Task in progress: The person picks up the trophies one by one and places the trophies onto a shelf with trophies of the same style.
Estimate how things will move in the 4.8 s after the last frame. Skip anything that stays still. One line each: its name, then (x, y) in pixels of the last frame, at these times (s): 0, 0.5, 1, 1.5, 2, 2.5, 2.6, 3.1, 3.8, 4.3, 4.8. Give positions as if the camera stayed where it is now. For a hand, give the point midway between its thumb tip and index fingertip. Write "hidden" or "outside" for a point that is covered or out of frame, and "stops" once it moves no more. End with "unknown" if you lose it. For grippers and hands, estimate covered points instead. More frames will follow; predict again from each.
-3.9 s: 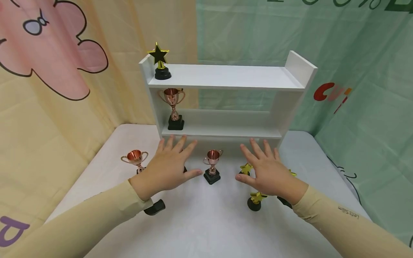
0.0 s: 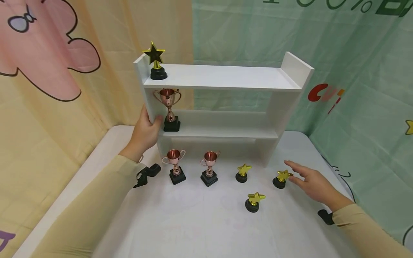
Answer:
gold star trophy with black base: (281, 179) (281, 179) (281, 179) (280, 180) (278, 180) (278, 178) (278, 176) (275, 169) (270, 160) (261, 152) (252, 140)
left hand: (155, 106) (156, 110) (156, 112) (156, 114) stops
right hand: (286, 171) (283, 174) (282, 174) (282, 175) (282, 175) (283, 171) (283, 169) (280, 162) (275, 153) (266, 142) (258, 129)

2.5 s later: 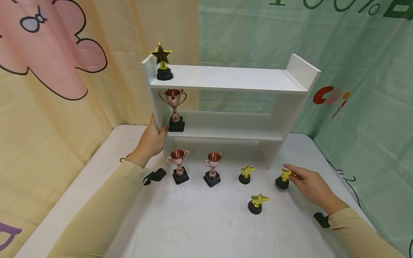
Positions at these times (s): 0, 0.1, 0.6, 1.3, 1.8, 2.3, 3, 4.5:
gold star trophy with black base: (284, 179) (283, 177) (281, 170) (276, 160) (268, 151) (261, 139) (244, 113) (201, 67)
right hand: (287, 173) (287, 171) (284, 164) (279, 155) (271, 144) (263, 130) (247, 101) (198, 50)

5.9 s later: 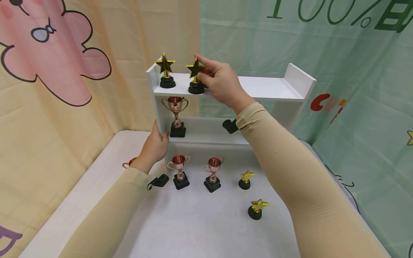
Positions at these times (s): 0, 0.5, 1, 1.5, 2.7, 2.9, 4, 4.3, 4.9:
right hand: (194, 64) (194, 64) (194, 64) (194, 64) (201, 63) (207, 67) (221, 116) (226, 127) (230, 148)

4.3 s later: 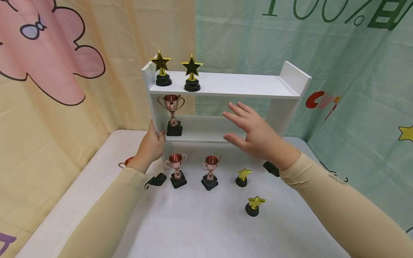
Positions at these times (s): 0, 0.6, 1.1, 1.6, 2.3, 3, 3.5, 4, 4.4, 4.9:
right hand: (223, 125) (228, 146) (235, 158) (242, 171) (249, 189) (250, 197) (251, 202) stops

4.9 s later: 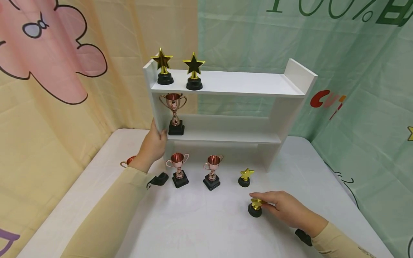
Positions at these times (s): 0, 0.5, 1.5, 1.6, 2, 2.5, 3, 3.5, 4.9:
gold star trophy with black base: (256, 207) (255, 207) (256, 199) (256, 198) (257, 197) (257, 193) (256, 189) (254, 182) (253, 168)
right hand: (255, 203) (255, 203) (257, 195) (257, 194) (256, 191) (256, 186) (255, 182) (254, 174) (254, 160)

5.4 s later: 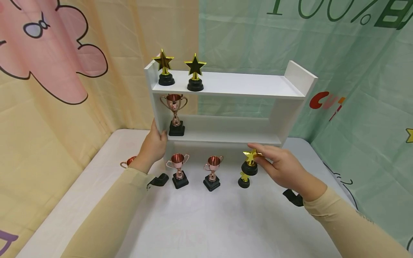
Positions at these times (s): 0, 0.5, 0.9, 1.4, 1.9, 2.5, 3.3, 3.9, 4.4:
gold star trophy with black base: (250, 162) (248, 150) (246, 137) (244, 118) (239, 99) (235, 83) (230, 73) (225, 74) (223, 74)
right hand: (251, 154) (248, 142) (247, 127) (245, 105) (241, 86) (236, 67) (231, 56) (223, 57) (222, 59)

